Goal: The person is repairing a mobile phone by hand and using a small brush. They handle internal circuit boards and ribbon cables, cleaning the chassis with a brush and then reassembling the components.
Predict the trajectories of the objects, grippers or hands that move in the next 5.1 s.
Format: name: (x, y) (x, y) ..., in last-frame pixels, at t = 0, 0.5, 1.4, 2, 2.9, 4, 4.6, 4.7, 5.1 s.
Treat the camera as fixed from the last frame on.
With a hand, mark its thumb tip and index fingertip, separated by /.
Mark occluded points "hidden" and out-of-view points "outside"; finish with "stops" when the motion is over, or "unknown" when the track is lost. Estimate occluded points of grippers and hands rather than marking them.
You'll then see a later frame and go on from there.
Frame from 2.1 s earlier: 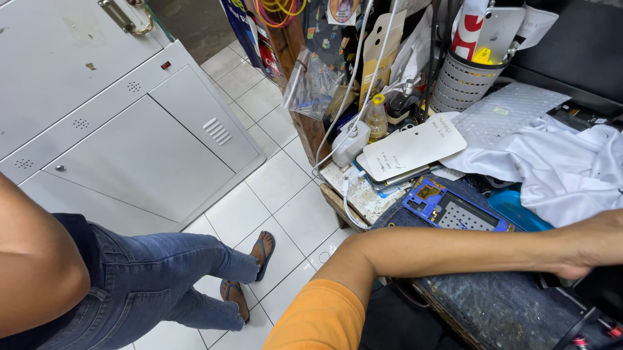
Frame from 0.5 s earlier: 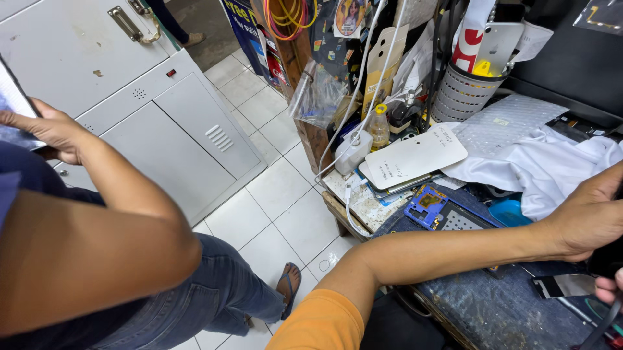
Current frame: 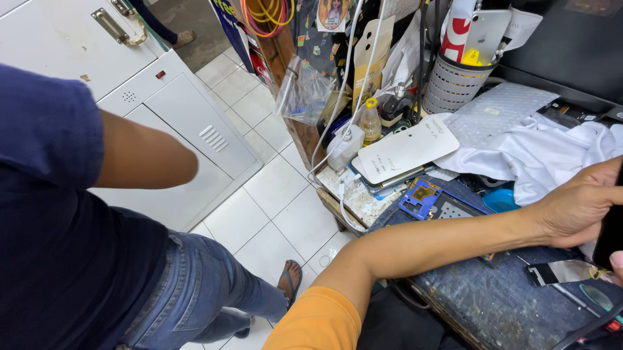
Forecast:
opened phone chassis: (618, 223) outside outside outside outside outside outside outside outside
right hand: (616, 259)/(601, 268) outside/(608, 270) outside outside outside outside outside outside outside

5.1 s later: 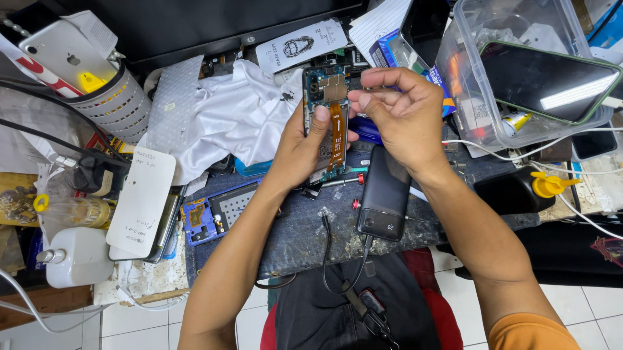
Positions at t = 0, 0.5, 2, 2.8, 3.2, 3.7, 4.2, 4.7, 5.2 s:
opened phone chassis: (326, 124) (329, 123) (312, 118) (327, 132) (291, 108) (298, 113) (314, 122) (307, 117) (283, 107)
teal phone motherboard: (329, 87) (332, 90) (327, 120) (327, 139) (309, 107) (316, 114) (325, 131) (324, 114) (298, 97)
green toothbrush: hidden hidden hidden hidden (358, 170) (353, 159) (348, 146) (341, 131) (348, 160)
left hand: (321, 106)/(340, 92) (328, 111)/(340, 89) (325, 142)/(321, 91) (336, 154)/(337, 107) (308, 129)/(303, 80) (318, 130)/(307, 85) (324, 150)/(325, 94) (318, 133)/(316, 93) (298, 112)/(300, 81)
right hand: (362, 96)/(365, 79) (363, 93)/(368, 78) (358, 123)/(346, 125) (331, 139)/(330, 128) (359, 149)/(359, 144) (346, 158)/(350, 148) (353, 91)/(356, 82) (337, 124)/(328, 118) (315, 174)/(312, 178)

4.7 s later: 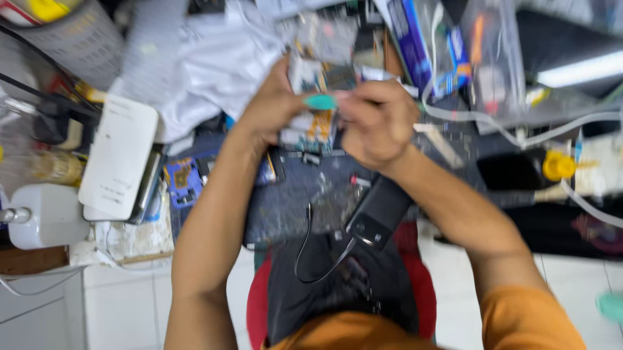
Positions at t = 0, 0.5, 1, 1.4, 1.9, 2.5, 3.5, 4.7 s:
opened phone chassis: (317, 83) (291, 68) (262, 57) (282, 63) (283, 72) (302, 79) (321, 89) (321, 86)
teal phone motherboard: (336, 81) (309, 57) (275, 31) (301, 44) (303, 60) (322, 80) (339, 89) (340, 93)
green toothbrush: (358, 101) (360, 135) (393, 79) (435, 145) (406, 152) (398, 56) (361, 107) (389, 91)
black power bank: (382, 208) (382, 208) (382, 208) (409, 178) stops
left hand: (329, 102)/(329, 55) (308, 76)/(312, 39) (275, 51)/(281, 13) (299, 69)/(302, 29) (305, 79)/(304, 38) (319, 98)/(317, 48) (336, 108)/(330, 60) (335, 109)/(328, 58)
right hand: (352, 93)/(346, 85) (321, 147)/(320, 152) (361, 82)/(349, 66) (405, 134)/(402, 122) (371, 154)/(370, 135) (388, 62)/(375, 35) (356, 95)/(355, 82) (373, 89)/(371, 75)

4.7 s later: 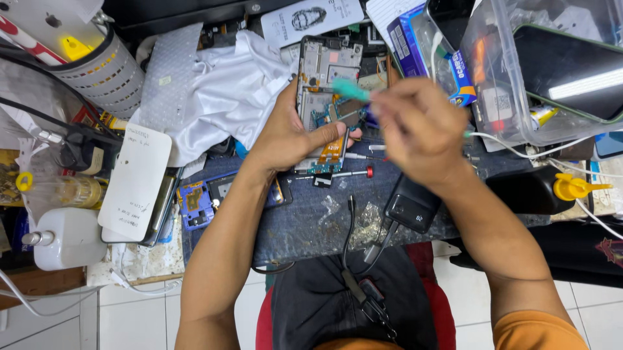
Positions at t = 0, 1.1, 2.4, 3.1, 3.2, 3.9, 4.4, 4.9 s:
opened phone chassis: (326, 105) (305, 97) (305, 103) (324, 108) (323, 107) (313, 103) (318, 106) (317, 107)
teal phone motherboard: (345, 111) (323, 87) (323, 93) (346, 107) (346, 106) (338, 101) (341, 105) (336, 110)
green toothbrush: (394, 107) (393, 171) (393, 171) (393, 171) (393, 171) (393, 171) (393, 171) (375, 171)
black bottle with yellow nozzle: (531, 192) (466, 189) (414, 189) (477, 248) (477, 248) (538, 227) (576, 178) (576, 178)
left hand: (341, 127)/(332, 77) (324, 110)/(313, 67) (325, 112)/(314, 64) (344, 127)/(338, 78) (346, 127)/(339, 78) (340, 123)/(332, 73) (342, 126)/(334, 76) (334, 129)/(329, 73)
right hand: (378, 107)/(376, 95) (463, 196)/(469, 176) (415, 201)/(401, 184) (475, 178)/(482, 169) (474, 171)/(485, 162) (517, 230)/(529, 188) (620, 210)/outside (381, 179)/(373, 168)

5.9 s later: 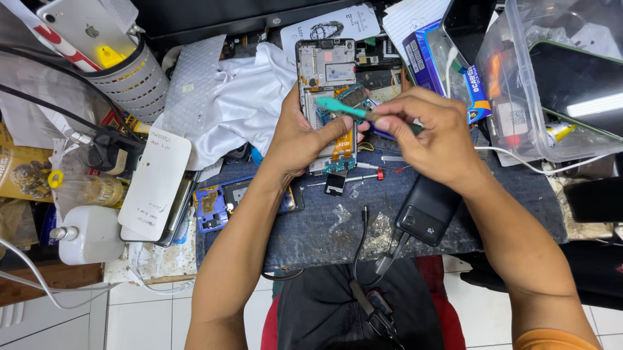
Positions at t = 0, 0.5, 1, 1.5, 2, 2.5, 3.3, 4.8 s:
opened phone chassis: (328, 105) (331, 103) (332, 103) (327, 102) (322, 94) (340, 110) (337, 108) (313, 86)
teal phone motherboard: (350, 101) (354, 101) (355, 101) (351, 100) (347, 90) (362, 115) (368, 123) (348, 99)
green toothbrush: (372, 116) (377, 104) (371, 121) (380, 115) (377, 113) (421, 63) (418, 90) (376, 130)
left hand: (348, 121)/(337, 77) (350, 121)/(341, 76) (351, 123)/(343, 76) (352, 116)/(332, 72) (351, 115)/(327, 71) (365, 131)/(354, 85) (359, 150)/(365, 90) (355, 131)/(335, 61)
right hand: (381, 118)/(379, 105) (388, 112)/(384, 101) (387, 119)/(384, 107) (387, 117)/(387, 105) (385, 123)/(384, 113) (383, 110)/(391, 98) (391, 116)/(399, 99) (369, 136)/(369, 119)

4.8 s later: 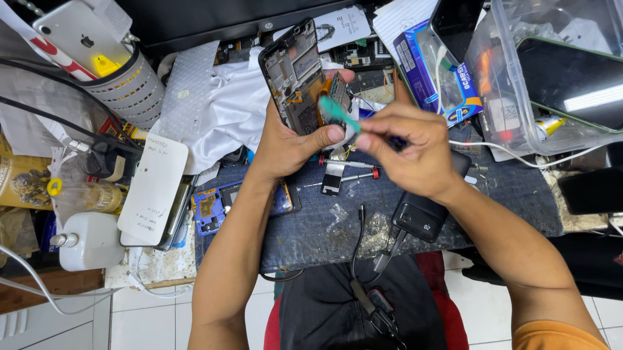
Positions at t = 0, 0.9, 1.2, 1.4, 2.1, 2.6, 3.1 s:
teal phone motherboard: (339, 101) (343, 104) (343, 105) (342, 102) (344, 108) (338, 113) (346, 115)
green toothbrush: (368, 131) (367, 133) (365, 134) (370, 130) (371, 128) (379, 120) (370, 132)
left hand: (346, 132)/(325, 65) (347, 135)/(334, 78) (347, 137)/(337, 80) (350, 142)/(340, 83) (349, 140)/(337, 79) (341, 145)/(320, 73) (347, 148)/(328, 75)
right hand: (361, 138)/(361, 121) (363, 138)/(361, 122) (363, 140)/(360, 123) (368, 138)/(364, 120) (365, 136)/(366, 121) (375, 128)/(378, 115) (367, 137)/(371, 119)

